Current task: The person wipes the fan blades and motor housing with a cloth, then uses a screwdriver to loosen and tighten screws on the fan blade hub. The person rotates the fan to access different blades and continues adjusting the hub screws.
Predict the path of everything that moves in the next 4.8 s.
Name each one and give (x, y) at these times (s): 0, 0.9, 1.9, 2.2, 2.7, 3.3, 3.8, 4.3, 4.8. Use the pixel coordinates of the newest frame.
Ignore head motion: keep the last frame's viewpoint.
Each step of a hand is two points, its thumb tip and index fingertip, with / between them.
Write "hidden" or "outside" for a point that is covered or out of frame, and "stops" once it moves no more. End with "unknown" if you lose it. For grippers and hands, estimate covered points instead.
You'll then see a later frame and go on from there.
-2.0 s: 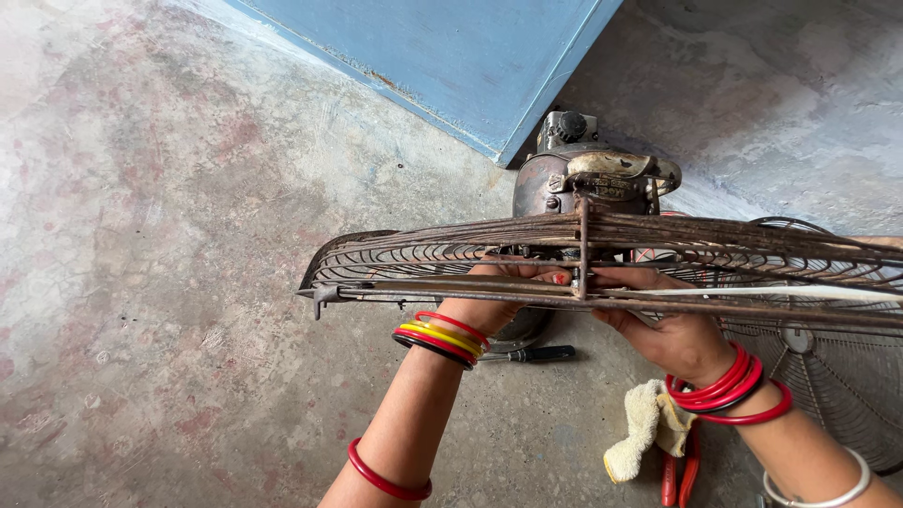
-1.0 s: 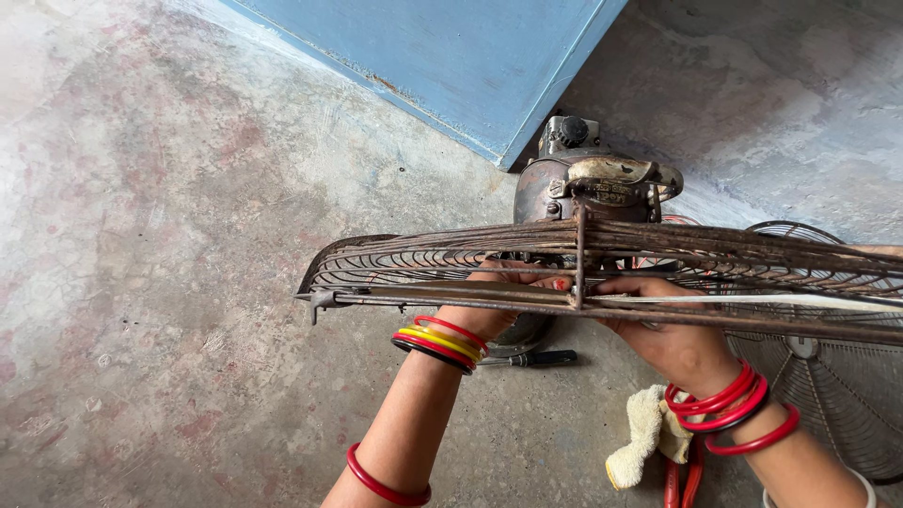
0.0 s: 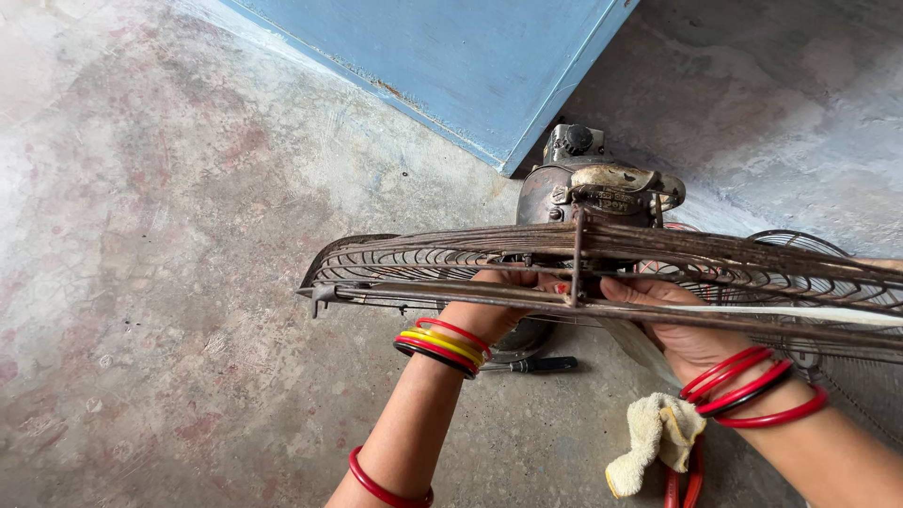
left hand: (557, 294)/(559, 294) (538, 292)/(540, 281) (543, 291)/(538, 286) (532, 298)/(531, 283) (544, 284)/(544, 278) (542, 283)/(529, 274) (531, 285)/(528, 278) (526, 290)/(521, 281) (527, 288)/(515, 283)
right hand: (617, 289)/(598, 286) (615, 298)/(588, 290) (594, 297)/(572, 288) (595, 299)/(583, 278) (603, 295)/(582, 277) (604, 294)/(590, 283) (600, 294)/(590, 284) (599, 309)/(591, 292) (606, 307)/(590, 295)

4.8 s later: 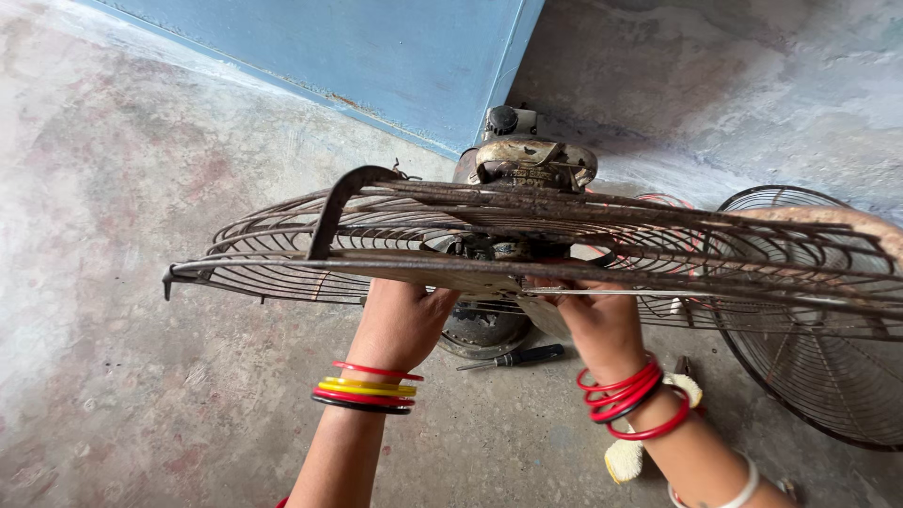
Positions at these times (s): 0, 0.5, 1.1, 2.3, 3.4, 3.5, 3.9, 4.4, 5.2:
left hand: (458, 280)/(450, 277) (471, 286)/(468, 271) (473, 284)/(475, 271) (479, 287)/(481, 269) (488, 289)/(497, 275) (487, 289)/(494, 274) (488, 286)/(495, 277) (482, 281)/(475, 280) (475, 281)/(484, 267)
right hand: (550, 291)/(534, 280) (543, 276)/(530, 273) (552, 282)/(542, 259) (563, 286)/(529, 268) (576, 300)/(536, 286) (576, 297)/(538, 283) (558, 306)/(527, 290) (544, 291)/(513, 272) (548, 284)/(535, 274)

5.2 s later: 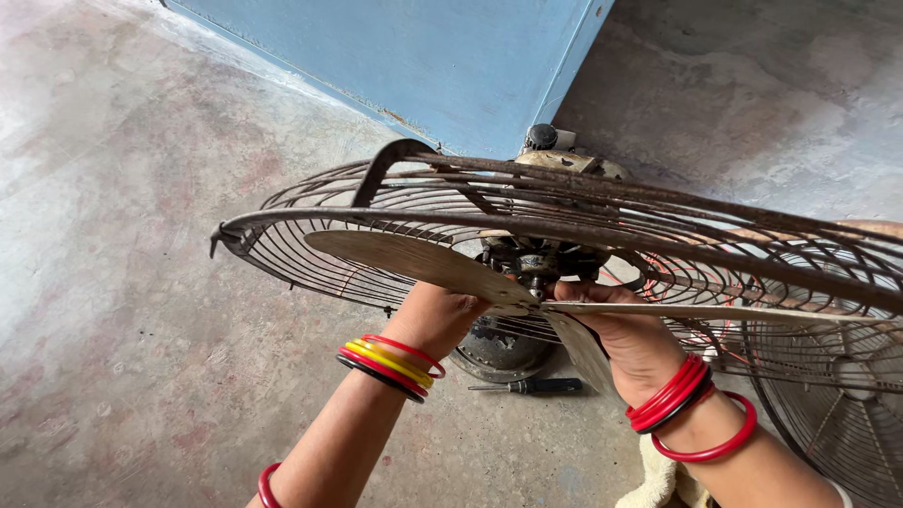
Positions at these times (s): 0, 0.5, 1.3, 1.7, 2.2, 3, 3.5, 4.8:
left hand: (499, 294)/(510, 282) (488, 285)/(484, 281) (493, 285)/(490, 279) (494, 288)/(492, 282) (500, 286)/(497, 283) (486, 281)/(484, 278) (468, 308)/(469, 297) (504, 348)/(461, 311)
right hand: (572, 305)/(560, 295) (554, 294)/(540, 284) (557, 302)/(534, 279) (554, 306)/(536, 282) (558, 302)/(543, 283) (594, 313)/(573, 303) (644, 369)/(612, 352) (524, 410)/(529, 391)

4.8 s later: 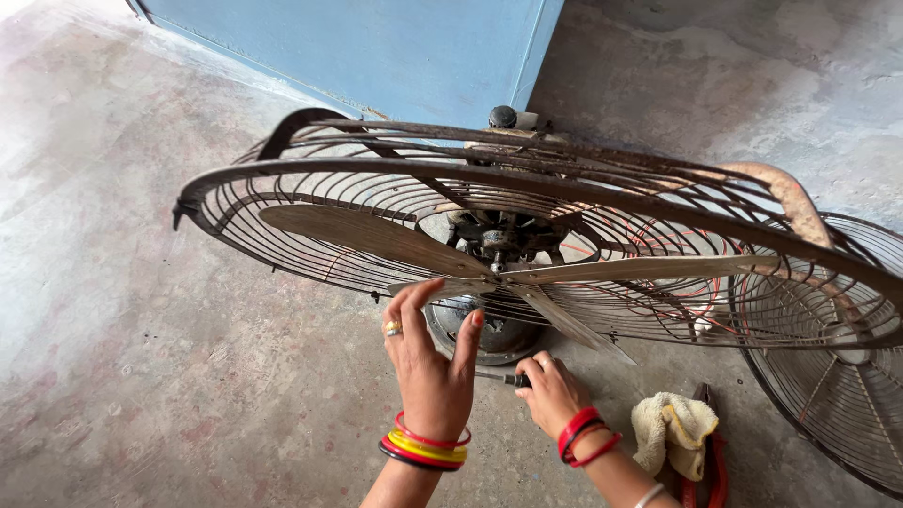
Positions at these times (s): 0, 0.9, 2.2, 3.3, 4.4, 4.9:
black-handled screwdriver: (516, 380) (621, 334) (584, 305) (577, 296) (590, 292) (547, 356)
left hand: (476, 314)/(435, 281) (533, 287)/(455, 248) (511, 285)/(480, 258) (509, 287)/(494, 280) (446, 246)/(454, 249) (475, 288)/(473, 281)
right hand: (517, 388)/(522, 369) (622, 361)/(626, 320) (592, 324)/(586, 287) (593, 308)/(578, 273) (604, 317)/(594, 274) (558, 376)/(554, 343)

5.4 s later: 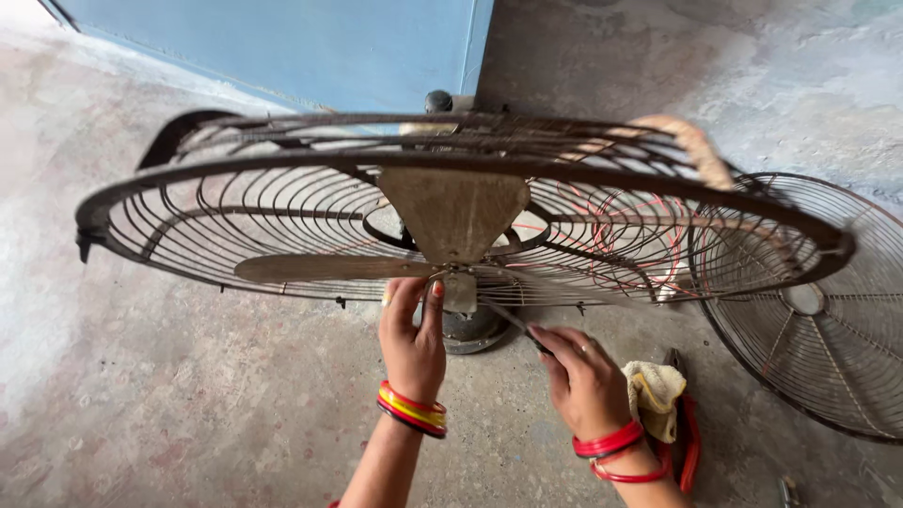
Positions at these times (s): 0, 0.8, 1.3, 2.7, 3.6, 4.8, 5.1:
metal pedestal fan with four blades and rear cage: (449, 234) (464, 238) (486, 232) (460, 227) (472, 206) stops
black-handled screwdriver: (533, 336) (593, 362) (589, 333) (581, 395) (457, 322) (453, 315) (450, 314)
left hand: (440, 285)/(434, 274) (589, 274)/(552, 284) (596, 255)/(558, 275) (488, 321)/(475, 302) (395, 319)/(419, 308) (429, 330)/(434, 312) (428, 330)/(433, 314)
right hand: (550, 356)/(542, 327) (596, 391)/(604, 357) (586, 360)/(589, 327) (580, 418)/(582, 373) (478, 354)/(450, 325) (479, 353)/(442, 324) (469, 351)/(439, 322)

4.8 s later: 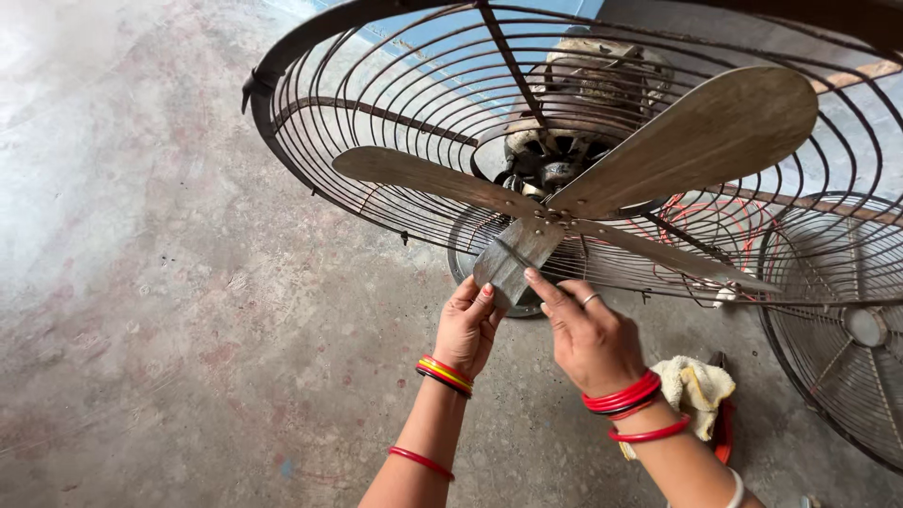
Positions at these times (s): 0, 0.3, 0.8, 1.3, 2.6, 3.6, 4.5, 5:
black-handled screwdriver: (531, 271) (530, 269) (518, 284) (512, 290) (531, 313) (549, 313) (532, 332) (542, 312)
left hand: (489, 286)/(495, 270) (489, 285)/(496, 271) (488, 283)/(495, 268) (491, 285)/(494, 273) (483, 278)/(495, 268) (479, 232)/(493, 244) (488, 254)/(519, 252) (511, 264)/(552, 264)
right hand: (547, 313)/(522, 277) (539, 309)/(520, 274) (546, 307)/(521, 272) (541, 314)/(514, 282) (562, 324)/(534, 297) (562, 339)/(553, 306) (533, 356)/(536, 319) (546, 336)/(547, 301)

